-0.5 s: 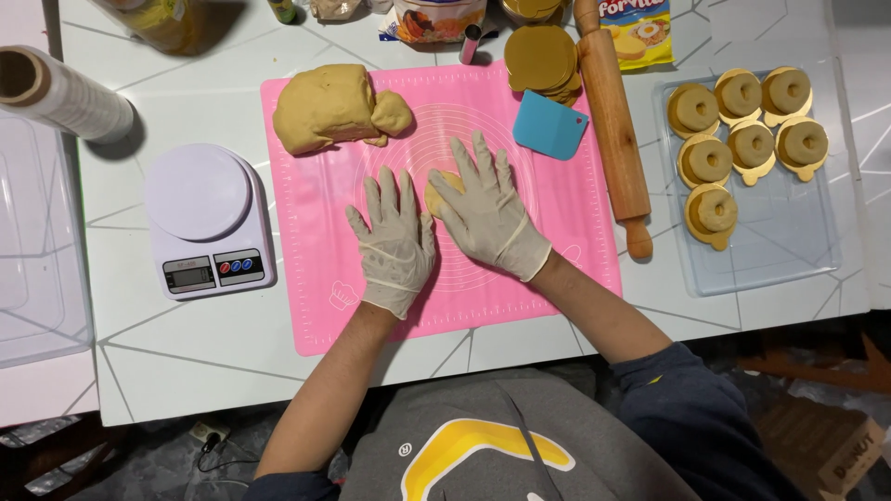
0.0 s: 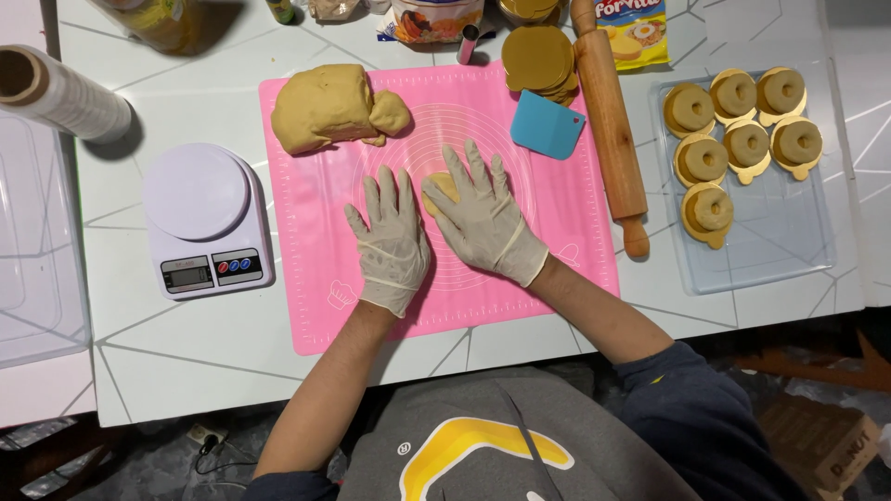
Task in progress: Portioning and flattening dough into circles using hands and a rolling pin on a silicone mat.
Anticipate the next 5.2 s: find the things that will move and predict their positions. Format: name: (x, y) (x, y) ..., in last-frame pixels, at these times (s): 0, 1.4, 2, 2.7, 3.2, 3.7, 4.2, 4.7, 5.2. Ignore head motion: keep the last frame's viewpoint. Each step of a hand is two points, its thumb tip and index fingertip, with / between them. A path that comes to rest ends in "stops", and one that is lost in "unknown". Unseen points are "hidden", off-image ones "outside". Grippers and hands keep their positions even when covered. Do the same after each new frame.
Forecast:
left hand: (417, 219)/(405, 172) (443, 228)/(434, 181) (445, 226)/(435, 179) (448, 227)/(448, 196) (443, 222)/(433, 180) (413, 216)/(402, 175) (413, 228)/(409, 176) (417, 228)/(415, 173) (434, 222)/(437, 178)
right hand: (435, 217)/(421, 182) (458, 211)/(453, 177) (470, 215)/(463, 180) (460, 229)/(459, 192) (452, 210)/(452, 169) (436, 212)/(431, 174) (434, 225)/(425, 189) (440, 232)/(431, 195) (462, 237)/(447, 203)

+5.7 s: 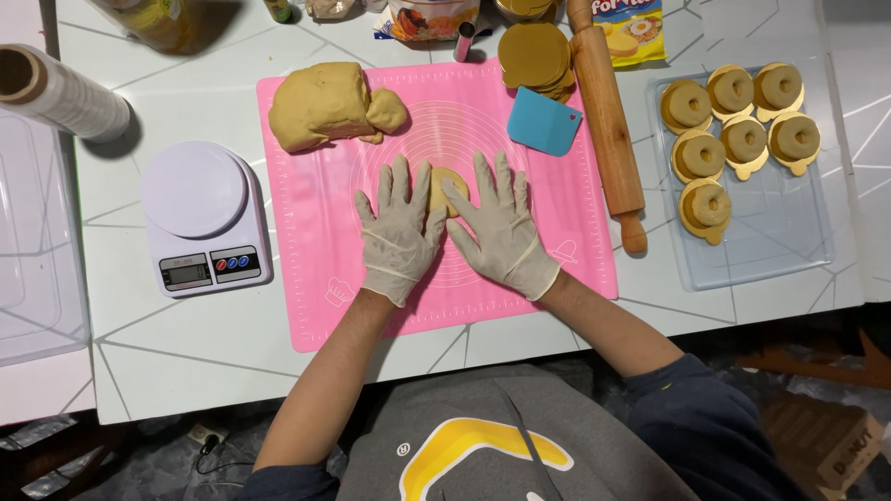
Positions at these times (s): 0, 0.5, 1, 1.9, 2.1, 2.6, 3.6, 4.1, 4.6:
left hand: (443, 208)/(428, 163) (441, 211)/(423, 166) (430, 212)/(425, 166) (395, 215)/(407, 172) (396, 215)/(408, 171) (415, 210)/(420, 168) (431, 205)/(427, 164) (429, 211)/(422, 171) (426, 209)/(416, 165)
right hand: (450, 223)/(444, 183) (459, 210)/(460, 167) (451, 221)/(459, 173) (420, 235)/(425, 180) (416, 245)/(420, 189) (436, 250)/(436, 201) (434, 207)/(434, 160) (448, 213)/(451, 168) (454, 219)/(467, 168)

